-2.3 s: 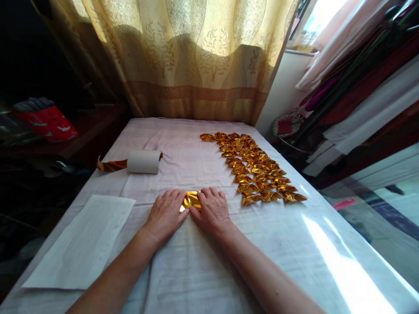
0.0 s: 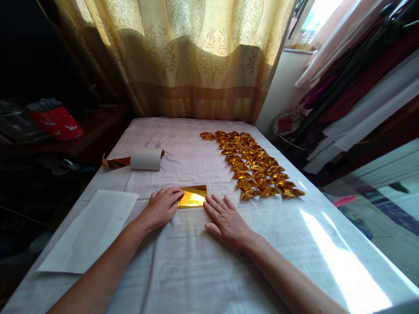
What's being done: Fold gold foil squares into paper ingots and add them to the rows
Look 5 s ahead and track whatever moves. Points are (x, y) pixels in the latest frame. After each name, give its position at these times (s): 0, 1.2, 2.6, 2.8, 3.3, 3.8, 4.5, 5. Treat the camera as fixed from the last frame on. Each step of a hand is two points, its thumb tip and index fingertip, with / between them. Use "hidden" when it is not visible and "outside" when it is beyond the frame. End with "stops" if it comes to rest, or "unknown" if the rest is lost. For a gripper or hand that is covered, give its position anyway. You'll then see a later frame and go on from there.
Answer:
left hand: (174, 202)/(185, 194) (190, 209)/(197, 201) (182, 211)/(184, 208) (184, 206)/(185, 206) (187, 205)/(186, 205) (183, 201)/(183, 203) (184, 197)/(179, 204) (183, 198)/(179, 203)
right hand: (205, 224)/(202, 203) (198, 197)/(199, 183) (206, 213)/(204, 203) (204, 207)/(203, 205) (204, 202)/(200, 198) (207, 199)/(204, 200) (207, 195)/(207, 199) (207, 195)/(208, 199)

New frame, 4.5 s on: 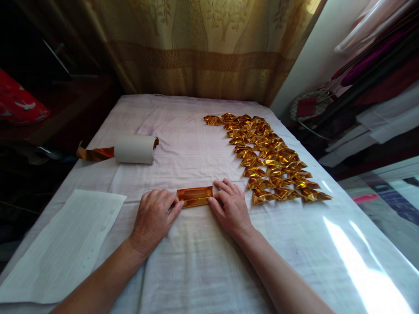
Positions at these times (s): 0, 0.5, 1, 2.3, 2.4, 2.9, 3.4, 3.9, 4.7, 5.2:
left hand: (182, 201)/(175, 208) (181, 201)/(175, 207) (180, 202)/(174, 208) (205, 230)/(205, 206) (201, 230)/(202, 207) (179, 232)/(184, 210) (180, 230)/(184, 209) (178, 228)/(184, 209) (199, 232)/(200, 208) (194, 232)/(196, 206)
right hand: (211, 197)/(211, 201) (210, 197)/(211, 201) (210, 198)/(212, 200) (209, 198)/(207, 199) (209, 198)/(207, 199) (212, 198)/(208, 198) (184, 221)/(183, 199) (198, 222)/(203, 200) (201, 223)/(205, 201) (195, 224)/(195, 201)

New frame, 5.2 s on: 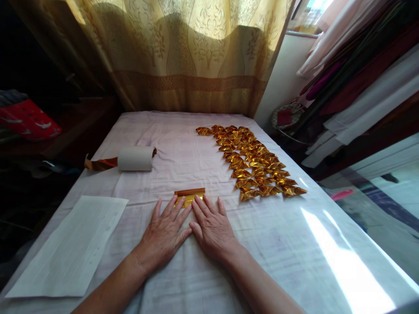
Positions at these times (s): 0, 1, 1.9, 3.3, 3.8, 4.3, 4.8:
gold foil sheet with white backing: (190, 196) (187, 203) (186, 214) (186, 216) (191, 210) (199, 193) (197, 196)
left hand: (190, 229)/(191, 206) (173, 207)/(170, 196) (171, 206)/(168, 192) (170, 208)/(174, 205) (176, 201)/(181, 195) (203, 211)/(205, 201) (186, 207)/(195, 200)
right hand: (190, 222)/(190, 202) (205, 208)/(202, 198) (204, 206)/(201, 203) (202, 211)/(202, 195) (204, 214)/(200, 195) (206, 204)/(207, 191) (210, 210)/(212, 181)

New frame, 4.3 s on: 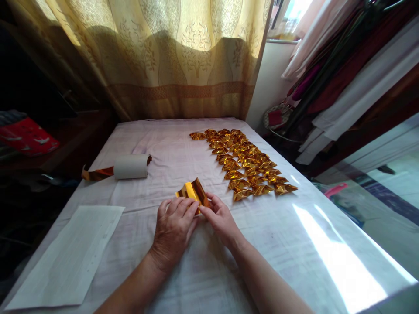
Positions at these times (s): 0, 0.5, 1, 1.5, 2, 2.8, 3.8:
gold foil sheet with white backing: (192, 196) (189, 199) (188, 208) stops
left hand: (195, 213)/(198, 203) (179, 211)/(187, 204) (176, 214)/(186, 213) (177, 225)/(177, 224) (176, 217)/(171, 222) (176, 217)/(175, 217) (174, 219)/(166, 218)
right hand: (198, 206)/(199, 194) (204, 212)/(204, 184) (196, 213)/(193, 213) (193, 221)/(191, 221) (199, 211)/(204, 216) (193, 213)/(199, 212) (205, 212)/(203, 207)

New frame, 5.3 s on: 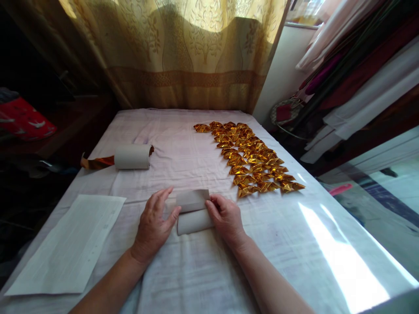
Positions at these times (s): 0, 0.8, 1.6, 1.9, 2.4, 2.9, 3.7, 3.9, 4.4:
gold foil sheet with white backing: (194, 211) (187, 206) (189, 205) stops
left hand: (178, 207)/(175, 190) (188, 223)/(190, 209) (180, 211)/(187, 205) (196, 228)/(199, 211) (196, 228)/(198, 210) (194, 227)/(198, 210) (193, 228)/(197, 211) (188, 228)/(194, 212) (172, 230)/(178, 216)
right hand: (209, 200)/(206, 202) (208, 214)/(197, 206) (198, 202)/(198, 206) (199, 201)/(198, 206) (199, 202)/(198, 203) (201, 201)/(200, 201) (204, 205)/(199, 202) stops

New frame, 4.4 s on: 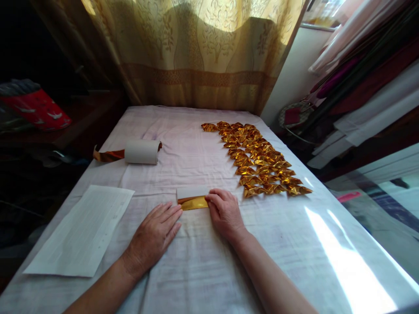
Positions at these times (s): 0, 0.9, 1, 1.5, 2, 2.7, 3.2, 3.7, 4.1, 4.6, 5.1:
left hand: (178, 224)/(184, 211) (170, 223)/(175, 212) (168, 221)/(172, 209) (184, 208)/(183, 208) (182, 207)/(184, 204) (183, 211)/(189, 203) (185, 213)/(187, 208) (185, 208)/(186, 207) (185, 203)/(183, 206) stops
right hand: (210, 201)/(205, 198) (201, 225)/(200, 203) (201, 225)/(200, 203) (213, 216)/(210, 199) (212, 207)/(210, 196) (201, 211)/(194, 204) (197, 212)/(192, 202) (193, 206)/(192, 208) (192, 204)/(193, 207) (192, 202)/(194, 205) (190, 203)/(194, 204)

